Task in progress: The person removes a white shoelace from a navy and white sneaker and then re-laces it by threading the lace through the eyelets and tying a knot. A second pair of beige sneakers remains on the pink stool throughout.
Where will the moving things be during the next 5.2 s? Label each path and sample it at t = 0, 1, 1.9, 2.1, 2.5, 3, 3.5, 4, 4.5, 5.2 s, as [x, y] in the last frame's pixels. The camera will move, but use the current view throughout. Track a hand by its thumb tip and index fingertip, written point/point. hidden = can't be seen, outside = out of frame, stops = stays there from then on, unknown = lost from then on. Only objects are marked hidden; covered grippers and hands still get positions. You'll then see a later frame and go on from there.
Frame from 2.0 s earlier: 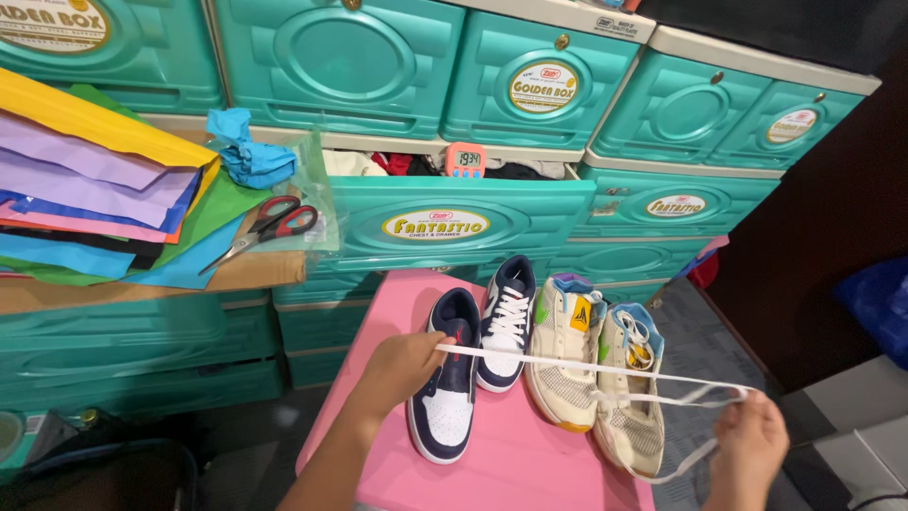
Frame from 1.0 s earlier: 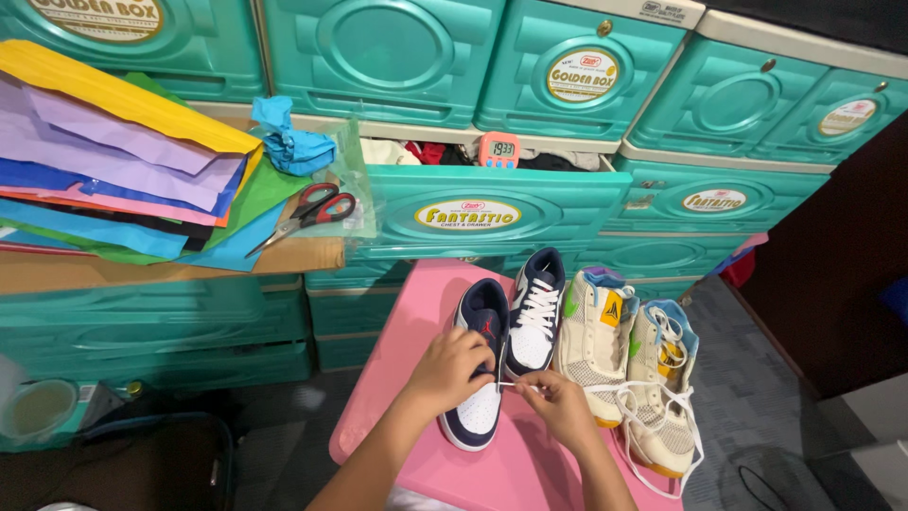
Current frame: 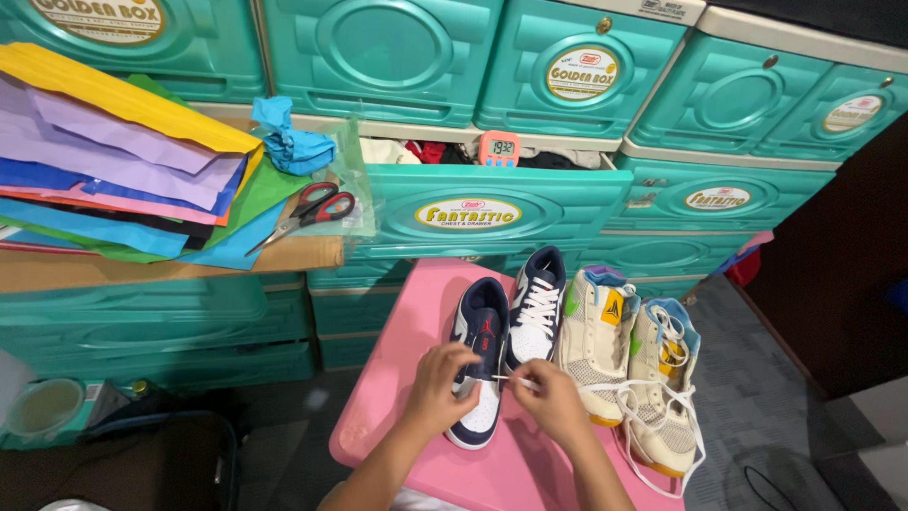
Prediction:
white shoelace: [603, 386] [596, 417] [590, 425] [592, 427] [590, 428] [596, 430] [595, 428] [595, 426] [600, 425] [549, 411]
left hand: [478, 386]/[475, 359] [454, 377]/[451, 374] [456, 382]/[445, 385] [452, 383]/[451, 382] [456, 385]/[448, 385] [462, 395]/[469, 368] [473, 397]/[475, 365] [475, 392]/[472, 369] stops
right hand: [516, 384]/[515, 380] [486, 386]/[482, 375] [463, 394]/[471, 380] [463, 396]/[470, 382] [465, 396]/[471, 381] [480, 384]/[481, 380] [477, 386]/[480, 378] [478, 383]/[480, 379] [502, 373]/[502, 368] [603, 344]/[596, 345]

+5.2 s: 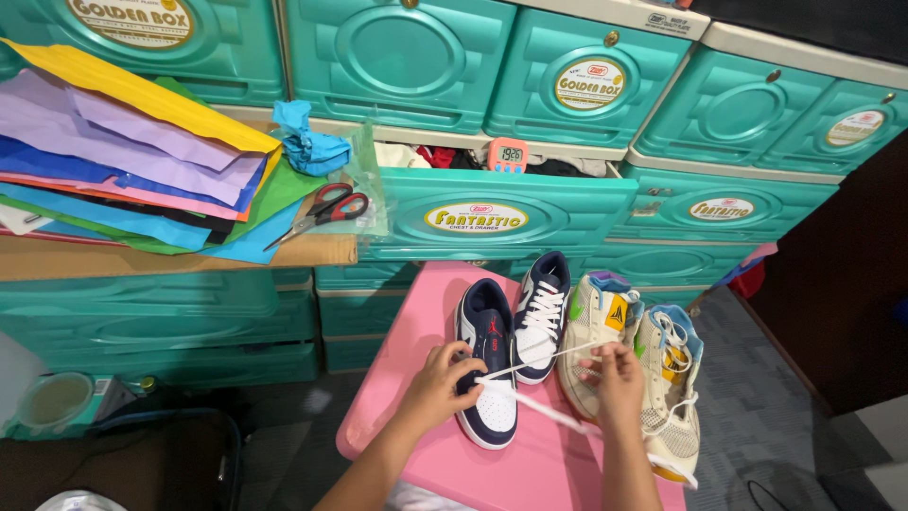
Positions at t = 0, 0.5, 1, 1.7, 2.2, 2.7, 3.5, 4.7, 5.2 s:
white shoelace: [553, 414] [560, 364] [555, 341] [529, 418] [532, 420] [495, 403] [520, 385] [544, 371] [567, 366]
left hand: [481, 390]/[480, 372] [464, 389]/[469, 372] [507, 360]/[510, 348] [540, 341]/[541, 343] [500, 308]/[499, 303] [459, 303]/[458, 302] [458, 341]/[456, 323] [442, 330]/[434, 348] [453, 343]/[452, 344]
right hand: [608, 348]/[601, 350] [696, 349]/[691, 353] [677, 308]/[673, 307] [550, 346]/[550, 342] [528, 368]/[528, 364] [505, 422]/[514, 417] [567, 397]/[561, 393] [664, 409]/[657, 405] [714, 404]/[714, 392]

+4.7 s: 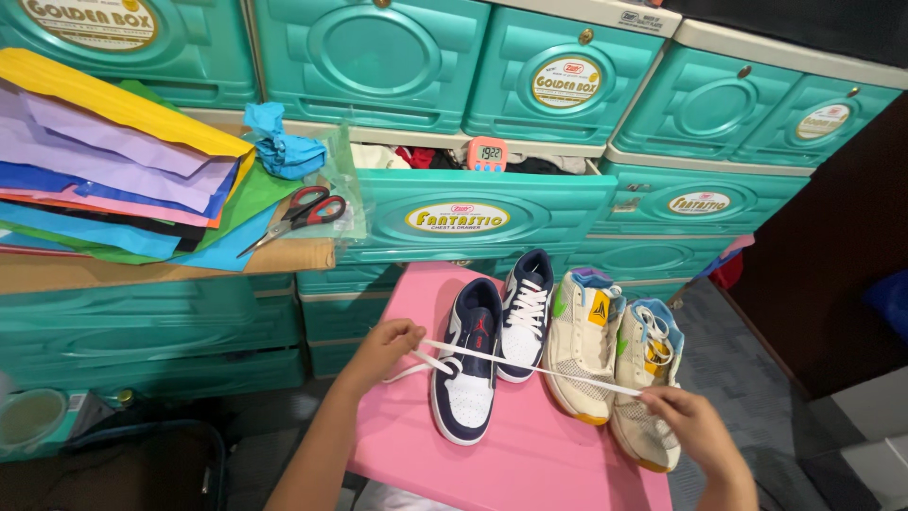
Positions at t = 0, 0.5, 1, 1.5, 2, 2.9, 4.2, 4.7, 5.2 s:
white shoelace: [528, 368] [550, 361] [554, 366] [557, 368] [549, 424] [572, 406] [557, 397] [578, 421] [513, 433]
left hand: [424, 330]/[418, 349] [436, 342]/[434, 344] [431, 341]/[428, 344] [422, 341]/[421, 343] [445, 377]/[441, 377] [572, 510]/[563, 501] [555, 458]/[541, 454] outside [486, 379]/[484, 372]
right hand: [646, 401]/[640, 397] [694, 394]/[694, 382] [705, 403]/[709, 402] [719, 401]/[724, 412] [721, 388]/[725, 384] [560, 369]/[565, 358] [547, 365]/[548, 353] [561, 348]/[562, 339] [523, 379]/[518, 380]

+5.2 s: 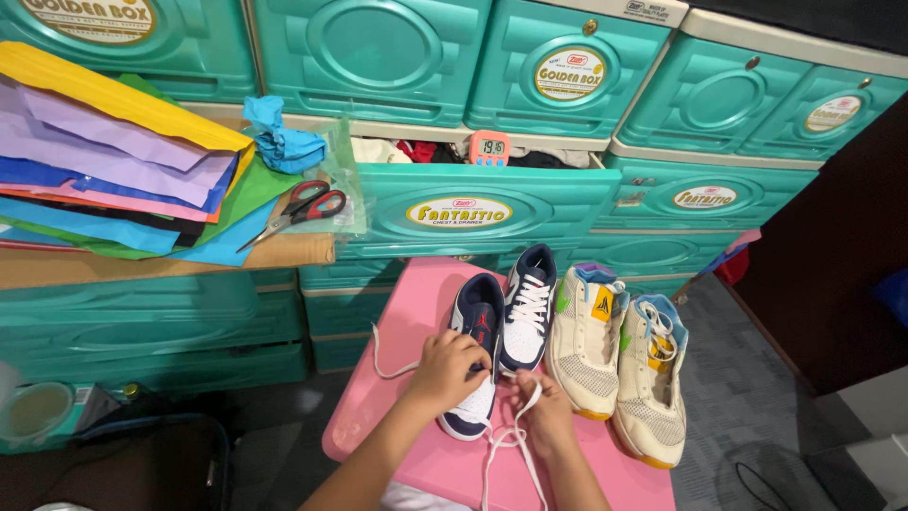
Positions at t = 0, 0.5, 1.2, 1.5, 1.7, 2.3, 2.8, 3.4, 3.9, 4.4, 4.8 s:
white shoelace: [514, 429] [510, 426] [499, 423] [497, 380] [488, 280] [479, 350] [463, 367] [465, 296] [471, 328] [480, 327] [503, 321]
left hand: [486, 374]/[484, 368] [490, 382]/[488, 372] [483, 366]/[485, 366] [469, 256]/[465, 254] [461, 148]/[456, 144] [443, 360]/[446, 347] [442, 375]/[439, 369] [469, 175]/[471, 171] [458, 312]/[459, 305] [478, 349]/[474, 345] [510, 279]/[514, 294]
right hand: [524, 375]/[519, 376] [512, 382]/[508, 384] [504, 392]/[492, 363] [512, 390]/[495, 363] [513, 389]/[496, 363] [489, 363]/[488, 356] [468, 401]/[461, 387] [462, 399]/[458, 392] [501, 366]/[495, 363] [478, 361]/[480, 349] [493, 340]/[489, 340]

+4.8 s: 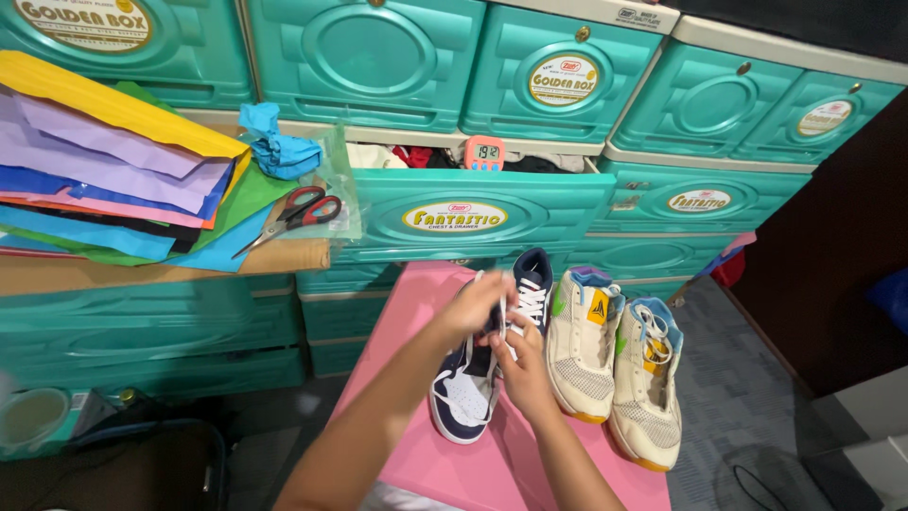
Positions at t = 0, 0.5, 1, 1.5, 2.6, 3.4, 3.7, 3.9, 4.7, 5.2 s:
white shoelace: [501, 324] [483, 327] [511, 290] [516, 283] [507, 297] [480, 315] [520, 262] [535, 254] [495, 237] [526, 262]
left hand: [508, 282]/[511, 296] [496, 276]/[489, 276] [537, 222]/[544, 234] [586, 175]/[602, 184] [540, 261]/[552, 235] [503, 356]/[513, 361] [503, 357]/[511, 366] [504, 354]/[513, 362] [544, 107]/[537, 137] [502, 217]/[496, 252]
right hand: [491, 342]/[486, 342] [486, 351]/[483, 346] [507, 323]/[509, 311] [525, 266]/[513, 258] [540, 250]/[523, 248] [515, 214]/[505, 233] [598, 126]/[574, 144] [650, 109]/[621, 123] [490, 257]/[463, 274] [561, 196]/[544, 214]

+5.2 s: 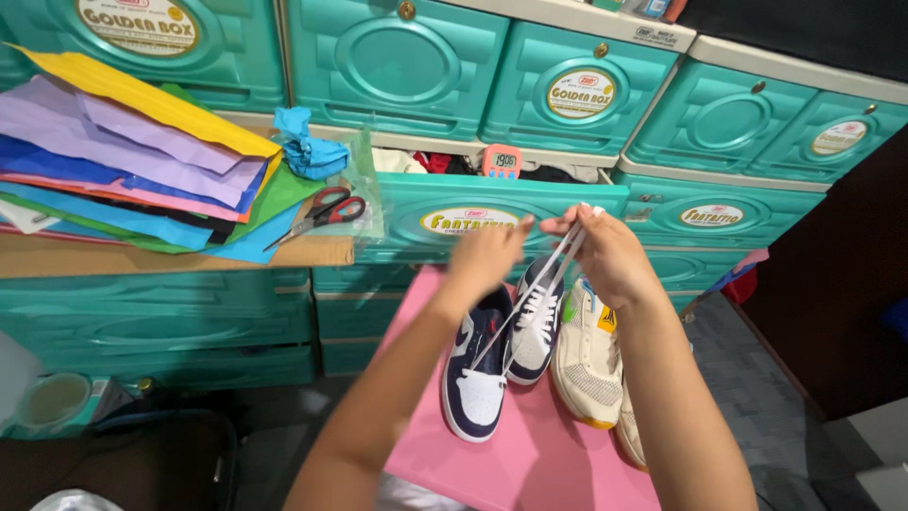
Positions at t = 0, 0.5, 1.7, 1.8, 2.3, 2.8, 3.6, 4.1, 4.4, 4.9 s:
white shoelace: [546, 270] [585, 246] [480, 293] [476, 316] [490, 329] [490, 330] [470, 331] [468, 325] [467, 320] [466, 331]
left hand: [525, 224]/[516, 259] [579, 263]/[572, 267] [465, 221]/[480, 232] [475, 234]/[489, 246] [485, 295]/[500, 307] [485, 302]/[508, 320] [493, 396]/[447, 321] [504, 393]/[457, 321] [501, 397]/[460, 326] [477, 368]/[452, 312]
right hand: [585, 206]/[567, 222] [598, 192]/[593, 205] [502, 364]/[499, 355] [493, 376]/[496, 370] [508, 339]/[500, 345] [490, 350]/[482, 356] [484, 350]/[479, 351] [476, 351]/[476, 347] [466, 350]/[468, 346] [493, 352]/[491, 336]

